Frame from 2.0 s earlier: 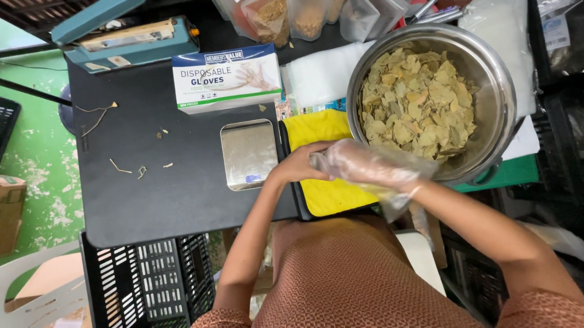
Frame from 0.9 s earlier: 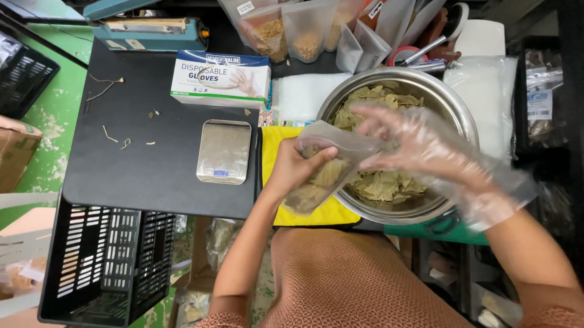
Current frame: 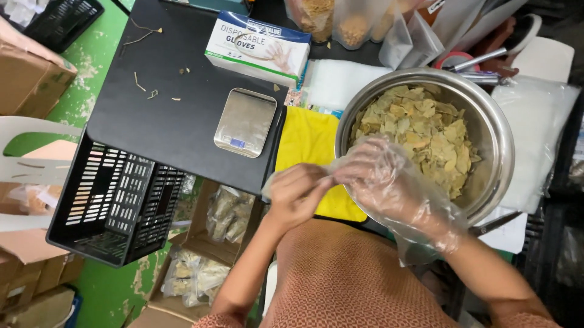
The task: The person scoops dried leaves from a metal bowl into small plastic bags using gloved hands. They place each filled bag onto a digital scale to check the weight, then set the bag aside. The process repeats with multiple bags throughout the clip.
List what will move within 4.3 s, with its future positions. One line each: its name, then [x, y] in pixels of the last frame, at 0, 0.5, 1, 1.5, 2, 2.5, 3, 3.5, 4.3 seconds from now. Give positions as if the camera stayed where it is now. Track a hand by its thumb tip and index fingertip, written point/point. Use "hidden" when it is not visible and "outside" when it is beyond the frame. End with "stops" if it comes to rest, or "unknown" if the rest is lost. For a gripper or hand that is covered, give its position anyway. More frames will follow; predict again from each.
translucent plastic pouch of dried leaves: [306, 180] [194, 219] hidden hidden hidden hidden hidden hidden hidden
translucent plastic pouch: hidden hidden [345, 77] [378, 90] [397, 167] [381, 172] [385, 155] [371, 149] [374, 164]
left hand: [333, 179]/[334, 185] [229, 208]/[222, 201] [341, 106]/[350, 86] [347, 98]/[360, 94] [364, 173]/[374, 167] [397, 189]/[389, 191] [383, 174]/[369, 181] [407, 208]/[391, 202] [340, 130]/[333, 139]
right hand: [346, 163]/[342, 181] [376, 171]/[378, 173] [442, 218]/[443, 210] [485, 171]/[440, 124] [410, 159]/[425, 137] [387, 206]/[382, 186] [406, 186]/[404, 192] [358, 181]/[362, 185] [376, 199]/[389, 189]

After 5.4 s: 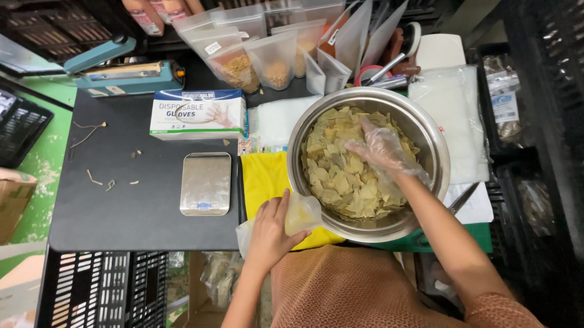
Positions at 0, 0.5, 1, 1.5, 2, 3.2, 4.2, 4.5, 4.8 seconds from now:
translucent plastic pouch: [281, 223] [280, 220] [272, 219] [276, 219] [280, 220] [279, 216] [287, 122] [287, 137] [288, 140]
left hand: [306, 234]/[287, 192] [305, 235]/[282, 191] [297, 231]/[268, 191] [299, 233]/[270, 193] [302, 235]/[275, 193] [303, 230]/[276, 186] [318, 142]/[339, 126] [322, 140]/[331, 130] [324, 143]/[329, 137]
right hand: [343, 149]/[360, 125] [324, 210]/[332, 161] [381, 168]/[403, 160] [346, 165]/[363, 177] [330, 172]/[342, 184] [343, 169]/[340, 180] [361, 134]/[339, 149] [352, 130]/[339, 149] [369, 121]/[347, 139]

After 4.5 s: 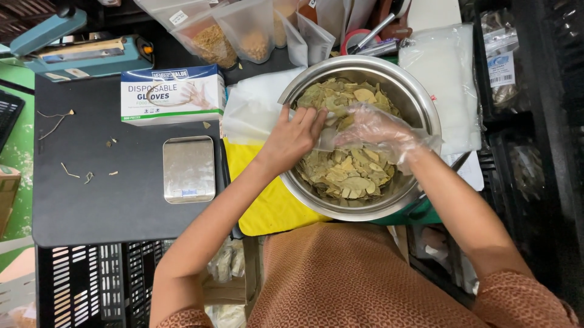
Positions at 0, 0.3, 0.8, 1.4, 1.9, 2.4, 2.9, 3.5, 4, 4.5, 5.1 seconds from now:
translucent plastic pouch: [276, 126] [277, 128] [281, 130] [288, 133] [284, 137] [279, 125] [269, 136] [260, 141] [268, 138] [265, 139] [261, 140]
left hand: [314, 127]/[324, 115] [316, 129]/[322, 123] [320, 151]/[332, 111] [325, 154]/[340, 113] [323, 154]/[328, 107] [323, 141]/[318, 92] [306, 147]/[292, 100] [300, 153]/[281, 99] [306, 151]/[290, 98] [304, 152]/[285, 99] [299, 149]/[289, 103]
right hand: [347, 112]/[333, 133] [365, 105]/[341, 125] [344, 125]/[337, 128] [352, 149]/[341, 135] [338, 137]/[339, 121] [339, 125]/[327, 108] [332, 143]/[341, 134] [296, 169]/[322, 169] [300, 171]/[314, 153] [319, 165]/[326, 149] [332, 163]/[333, 149]

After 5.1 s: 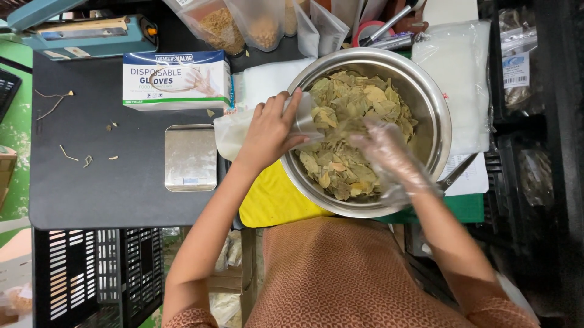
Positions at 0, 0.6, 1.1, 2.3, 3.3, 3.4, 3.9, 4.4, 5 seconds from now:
translucent plastic pouch: [268, 128] [290, 129] [297, 128] [276, 137] [277, 138] [276, 139] [275, 139] [274, 141] [283, 131]
left hand: [306, 140]/[299, 92] [330, 147]/[341, 102] [341, 146]/[344, 98] [317, 148]/[303, 99] [316, 150]/[299, 101] [316, 150]/[297, 100] [315, 150]/[295, 100] [313, 153]/[296, 102] [321, 153]/[328, 107]
right hand: [341, 156]/[342, 141] [352, 123]/[348, 113] [342, 116]/[336, 113] [353, 173]/[341, 149] [343, 149]/[333, 140] [347, 143]/[337, 134] [359, 152]/[349, 134] [357, 168]/[351, 137] [376, 127]/[370, 111]

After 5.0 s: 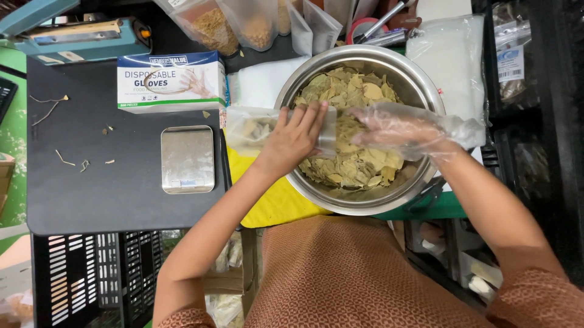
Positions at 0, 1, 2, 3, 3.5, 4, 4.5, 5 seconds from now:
translucent plastic pouch: [279, 131] [286, 133] [262, 127] [263, 123] [271, 128] [280, 131] [287, 132] [297, 124]
left hand: [318, 152]/[324, 106] [332, 144]/[329, 100] [299, 131]/[279, 84] [302, 129]/[277, 76] [309, 136]/[289, 85] [322, 139]/[311, 92] [334, 143]/[328, 95] [344, 139]/[341, 93]
right hand: [373, 125]/[367, 109] [335, 131]/[323, 116] [317, 131]/[345, 93] [324, 134]/[322, 127] [348, 135]/[353, 116] [379, 94]/[390, 84] [331, 117]/[343, 111] [323, 122]/[332, 113]

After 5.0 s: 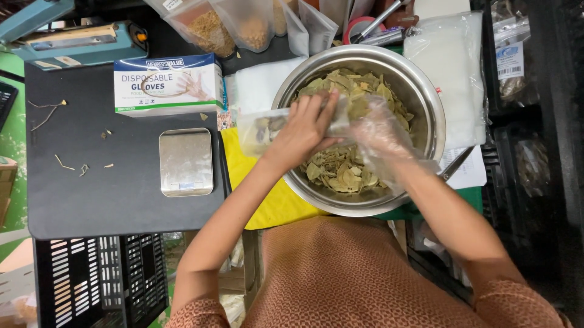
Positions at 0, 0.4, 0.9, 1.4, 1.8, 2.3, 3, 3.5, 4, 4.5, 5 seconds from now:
translucent plastic pouch: [292, 127] [286, 121] [264, 134] [261, 136] [268, 137] [273, 134] [290, 135] [291, 129] [295, 126] [305, 114] [301, 102]
left hand: [340, 141]/[336, 95] [331, 131]/[326, 84] [303, 139]/[291, 93] [302, 141]/[283, 92] [311, 146]/[294, 96] [315, 145]/[299, 93] [334, 140]/[319, 89] [333, 143]/[325, 93] [343, 135]/[330, 81] [344, 125]/[327, 73] [311, 120]/[275, 70]
right hand: [317, 126]/[327, 116] [327, 115]/[331, 113] [337, 164]/[323, 147] [376, 141]/[363, 137] [366, 137]/[361, 128] [355, 132]/[355, 115] [330, 147]/[337, 139] [347, 126]/[360, 128] [332, 131]/[369, 132] [356, 129]/[349, 126] [377, 110]/[376, 101]

